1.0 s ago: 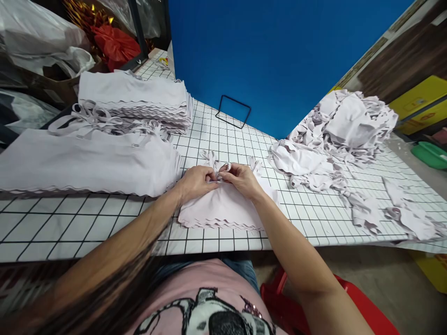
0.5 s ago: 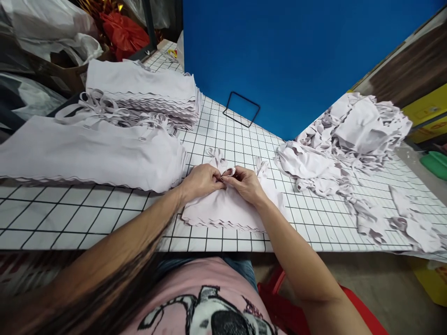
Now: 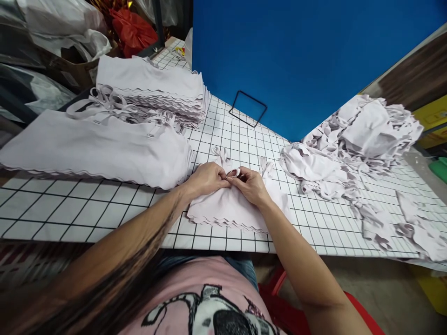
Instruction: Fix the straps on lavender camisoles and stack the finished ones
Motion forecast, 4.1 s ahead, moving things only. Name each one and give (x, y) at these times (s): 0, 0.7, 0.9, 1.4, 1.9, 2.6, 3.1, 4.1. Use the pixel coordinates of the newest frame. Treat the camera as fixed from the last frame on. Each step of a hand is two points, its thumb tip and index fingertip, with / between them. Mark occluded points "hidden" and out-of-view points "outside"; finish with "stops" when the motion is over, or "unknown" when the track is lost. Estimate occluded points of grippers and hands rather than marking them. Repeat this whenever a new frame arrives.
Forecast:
small stack of lavender camisoles: (232, 207) (232, 206) (232, 206) (233, 205) (234, 205) (232, 206) (232, 207) (245, 202)
left hand: (230, 184)/(223, 187) (230, 182)/(225, 187) (229, 181)/(224, 187) (227, 181)/(227, 186) (228, 182)/(227, 187) (229, 186)/(224, 188) (229, 187)/(227, 189) (218, 184)/(216, 177)
right hand: (227, 178)/(229, 178) (232, 177)/(232, 181) (232, 176)/(231, 179) (240, 168)/(241, 160) (232, 180)/(231, 182) (231, 181)/(231, 184) (233, 182)/(234, 186) (283, 200)/(289, 197)

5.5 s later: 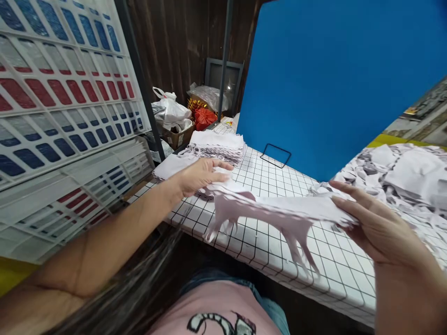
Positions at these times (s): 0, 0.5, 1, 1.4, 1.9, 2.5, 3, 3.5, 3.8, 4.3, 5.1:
small stack of lavender camisoles: (272, 208) (208, 136) (202, 149) (193, 167) (193, 171) (205, 167) stops
lavender scalloped camisole: hidden hidden hidden hidden hidden hidden (339, 200) (290, 213) (252, 226) (260, 213) (259, 211)
crumpled lavender camisole: hidden hidden hidden hidden hidden hidden hidden (351, 201) (333, 212) (307, 214) (360, 227)
right hand: (333, 197)/(330, 181) (234, 135)/(234, 130) (226, 151)/(230, 149) (219, 178)/(223, 177) (215, 186)/(220, 173) (204, 182)/(210, 171) unknown

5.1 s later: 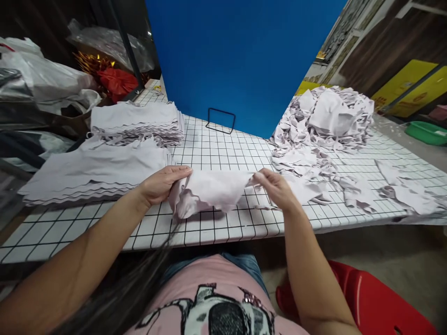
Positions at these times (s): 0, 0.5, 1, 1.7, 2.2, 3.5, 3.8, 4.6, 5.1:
lavender scalloped camisole: (213, 190) (224, 203) (218, 200) (221, 199) (229, 171) (224, 199) (222, 199) (263, 139) (243, 160)
left hand: (196, 171)/(194, 179) (199, 204)/(200, 186) (198, 175)/(202, 175) (189, 181)/(196, 179) unknown
right hand: (253, 175)/(251, 182) (234, 224)/(239, 203) (241, 188)/(241, 191) (257, 194)/(250, 191) (292, 173)/(286, 170) (250, 195)/(248, 194) (258, 199)/(261, 203) (356, 118)/(366, 114) (298, 128)/(297, 136)

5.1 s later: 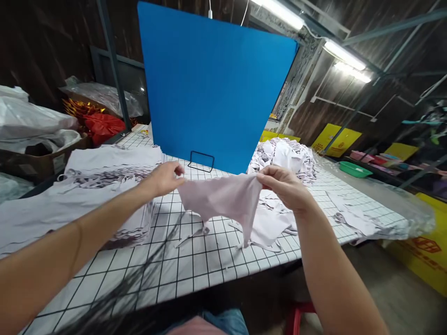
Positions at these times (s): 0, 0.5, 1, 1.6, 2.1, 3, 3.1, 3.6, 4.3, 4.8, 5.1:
lavender scalloped camisole: (222, 198) (220, 214) (220, 198) (221, 148) (221, 142) (204, 229) (204, 229) (204, 229) (201, 228) stops
left hand: (193, 181)/(188, 179) (236, 192)/(226, 196) (225, 137)/(217, 157) unknown
right hand: (257, 176)/(259, 180) (232, 184)/(231, 188) (224, 217)/(219, 214) (283, 168)/(282, 169) (269, 147)/(272, 151) (264, 220)/(267, 226) (246, 202)/(248, 208) (227, 184)/(227, 186) (231, 227)/(238, 231) (241, 235)/(240, 240) (247, 251)/(244, 255)

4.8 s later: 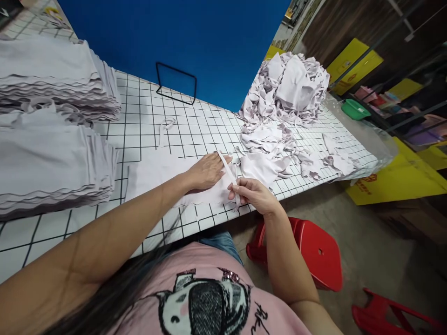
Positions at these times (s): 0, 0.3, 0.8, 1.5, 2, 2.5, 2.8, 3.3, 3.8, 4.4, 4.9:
lavender scalloped camisole: (180, 181) (181, 180) (188, 180) (192, 182) (192, 183) (191, 183) (191, 184) (191, 184) (190, 184) (190, 183) (190, 186)
left hand: (225, 172)/(231, 159) (225, 172)/(231, 159) (223, 160)/(228, 154) (210, 172)/(206, 171) (210, 171)/(208, 172) (210, 170)/(208, 173) (209, 170)/(208, 172) (209, 170)/(208, 172) (209, 170)/(208, 172) (212, 170)/(209, 172) (211, 168)/(208, 164)
right hand: (232, 186)/(231, 190) (239, 202)/(235, 205) (248, 160)/(243, 158) (214, 164)/(219, 168) (215, 166)/(221, 170) (215, 167)/(221, 170) (216, 167)/(222, 171) (215, 167)/(221, 170) (214, 167)/(220, 171) (215, 158)/(218, 160) (223, 179)/(225, 166)

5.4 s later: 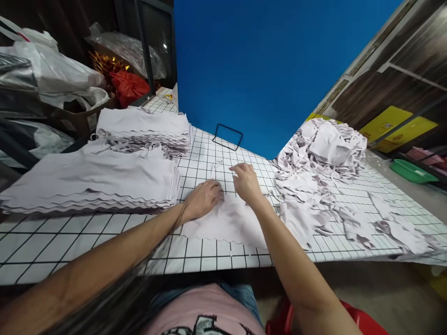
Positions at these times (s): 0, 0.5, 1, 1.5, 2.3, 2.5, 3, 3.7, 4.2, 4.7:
left hand: (221, 197)/(223, 192) (216, 197)/(223, 191) (215, 194)/(220, 191) (213, 194)/(219, 193) (212, 195)/(223, 191) (214, 195)/(224, 190) (220, 186)/(223, 188) (222, 198)/(221, 197) (220, 204)/(218, 203) (222, 202)/(214, 205)
right hand: (237, 176)/(229, 169) (221, 175)/(223, 178) (216, 183)/(224, 188) (225, 189)/(229, 195) (233, 204)/(237, 214) (233, 214)/(232, 223) (224, 181)/(223, 185) (225, 189)/(229, 194) (225, 197)/(228, 200) (223, 198)/(226, 201)

